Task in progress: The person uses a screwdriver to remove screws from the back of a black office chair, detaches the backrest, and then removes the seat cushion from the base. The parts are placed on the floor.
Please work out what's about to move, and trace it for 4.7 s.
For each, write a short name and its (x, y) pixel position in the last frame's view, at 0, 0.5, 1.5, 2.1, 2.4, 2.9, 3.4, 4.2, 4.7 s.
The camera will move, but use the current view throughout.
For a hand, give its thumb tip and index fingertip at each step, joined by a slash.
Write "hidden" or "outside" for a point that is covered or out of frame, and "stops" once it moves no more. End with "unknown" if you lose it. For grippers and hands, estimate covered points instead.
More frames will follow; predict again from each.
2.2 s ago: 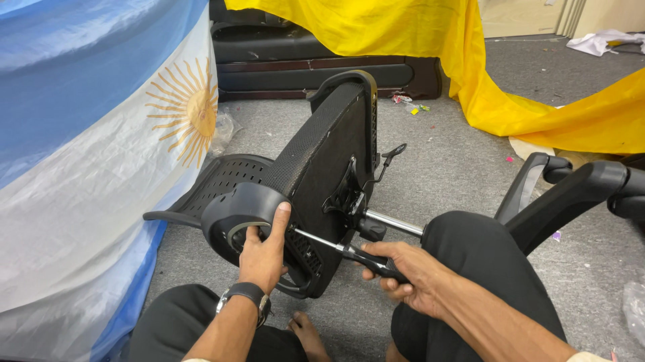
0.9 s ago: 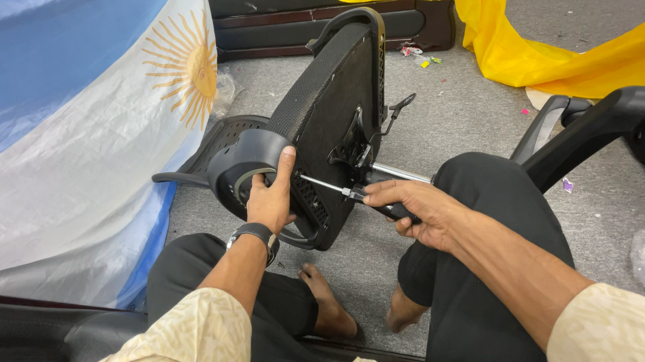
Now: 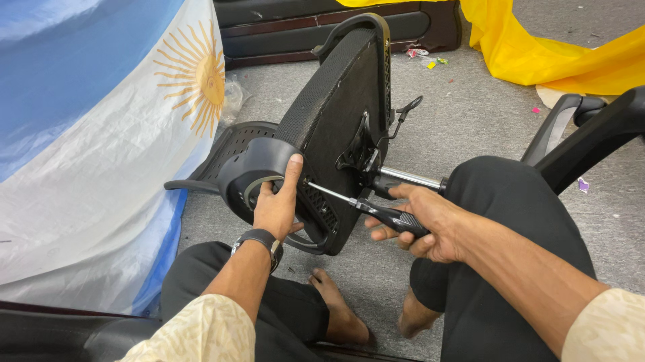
left hand: (296, 158)/(272, 181) (295, 158)/(274, 180) (300, 158)/(273, 179) (268, 138)/(294, 162) (268, 137)/(299, 160) (268, 138)/(294, 164) stops
right hand: (389, 192)/(374, 222) (384, 190)/(375, 210) (387, 194)/(381, 208) (387, 201)/(375, 228) (378, 197)/(382, 215) (383, 197)/(372, 218) (384, 193)/(375, 217) (384, 200)/(370, 224) (382, 197)/(369, 225)

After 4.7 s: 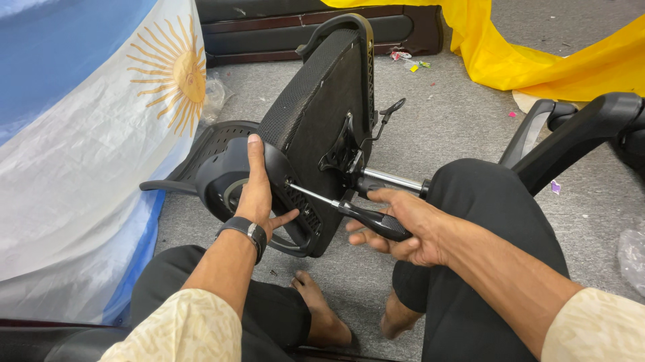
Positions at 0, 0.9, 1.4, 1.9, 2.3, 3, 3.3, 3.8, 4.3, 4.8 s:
left hand: (249, 139)/(283, 168) (253, 138)/(273, 167) (254, 138)/(273, 166) (227, 147)/(254, 171) (241, 145)/(264, 166) (251, 150)/(268, 176) (271, 153)/(273, 178) (277, 171)/(277, 180) (297, 205)/(235, 165) (303, 199)/(248, 162)
right hand: (368, 198)/(356, 226) (358, 203)/(357, 214) (358, 204)/(354, 225) (360, 198)/(352, 217) (356, 200)/(351, 219) (356, 200)/(355, 217) (359, 208)/(356, 218) (363, 203)/(357, 226) (363, 206)/(356, 223) (357, 212)/(356, 227)

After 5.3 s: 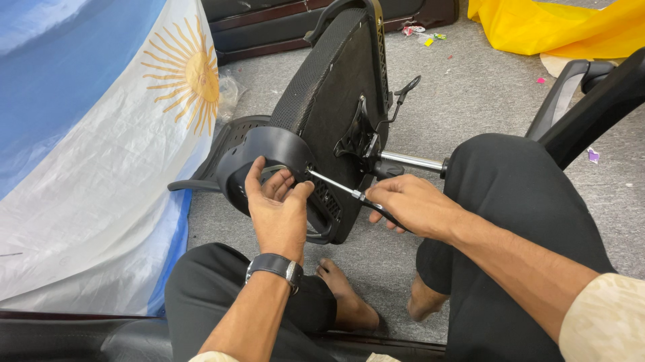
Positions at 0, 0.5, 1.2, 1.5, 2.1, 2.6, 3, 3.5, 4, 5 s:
left hand: (307, 186)/(260, 161) (308, 190)/(253, 163) (307, 201)/(250, 156) (304, 201)/(251, 155) (303, 191)/(259, 145) (299, 180)/(262, 135) (299, 180)/(304, 164) (303, 183)/(310, 168) (301, 181)/(306, 170) (306, 172)/(297, 170)
right hand: (367, 200)/(367, 201) (364, 207)/(369, 206) (366, 184)/(365, 199) (364, 201)/(366, 191) (365, 218)/(368, 199) (363, 220)/(365, 200) (362, 221)/(366, 203) (362, 219)/(365, 202) (360, 217)/(362, 200) (360, 213)/(363, 198)

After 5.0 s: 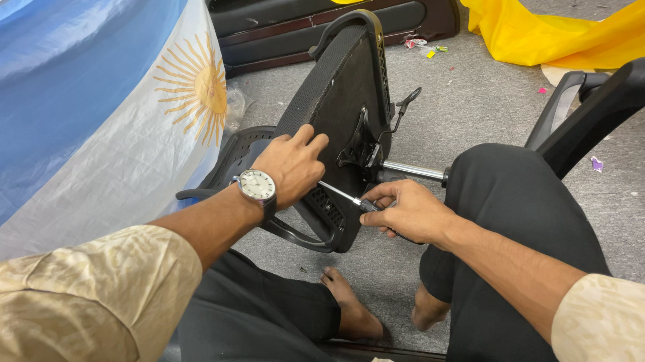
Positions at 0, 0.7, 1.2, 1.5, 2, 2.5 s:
left hand: (309, 180)/(300, 178) (309, 179)/(307, 172) (303, 184)/(304, 174) (309, 181)/(306, 173) (311, 176)/(310, 169) (269, 176)/(283, 189)

